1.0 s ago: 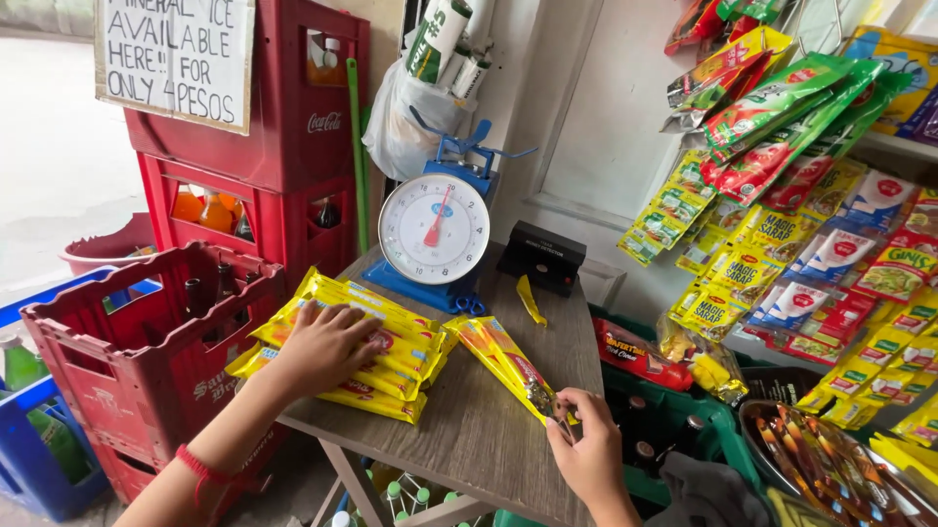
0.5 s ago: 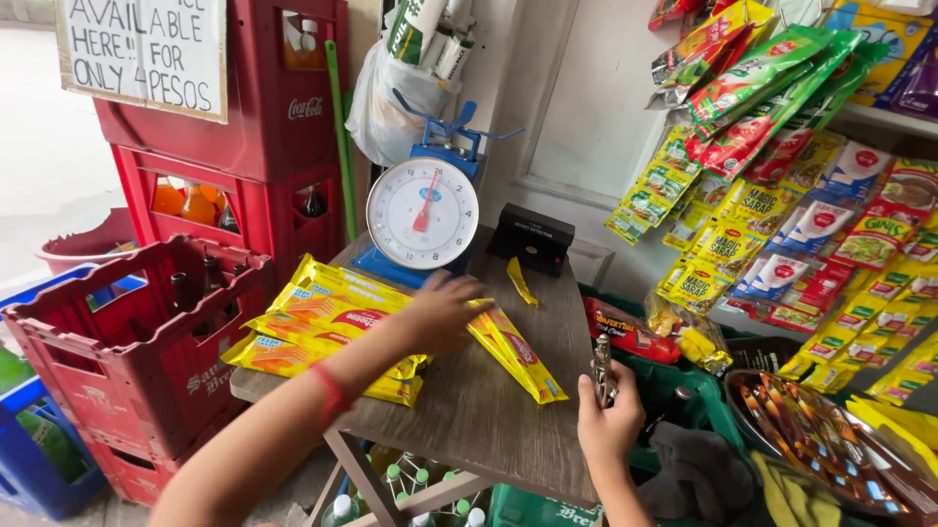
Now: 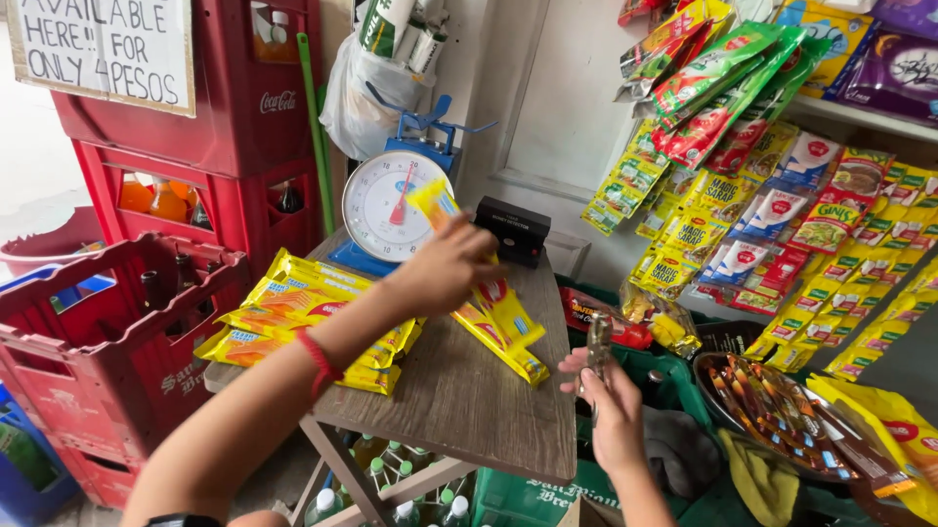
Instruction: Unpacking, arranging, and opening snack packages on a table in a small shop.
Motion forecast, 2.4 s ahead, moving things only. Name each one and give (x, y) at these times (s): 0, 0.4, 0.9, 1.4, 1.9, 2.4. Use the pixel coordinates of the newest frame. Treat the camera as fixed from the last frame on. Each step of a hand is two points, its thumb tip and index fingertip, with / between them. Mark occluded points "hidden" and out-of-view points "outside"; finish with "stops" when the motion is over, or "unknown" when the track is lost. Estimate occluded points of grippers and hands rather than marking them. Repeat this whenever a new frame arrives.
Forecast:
yellow wafer snack pack: (478, 269) (428, 215) (437, 212) (428, 210) (424, 214) (419, 219)
metal hole punch pliers: (596, 356) (526, 358) (520, 359) (519, 362) (518, 361) (494, 359)
left hand: (477, 284)/(510, 272) (461, 243)/(483, 241) (474, 251)/(492, 245) (466, 246)/(495, 244) (458, 251)/(493, 244) (442, 240)/(475, 238)
right hand: (587, 372)/(574, 356) (525, 377)/(510, 367) (521, 375)/(503, 381) (522, 380)/(506, 388) (516, 382)/(507, 394) (486, 373)/(490, 396)

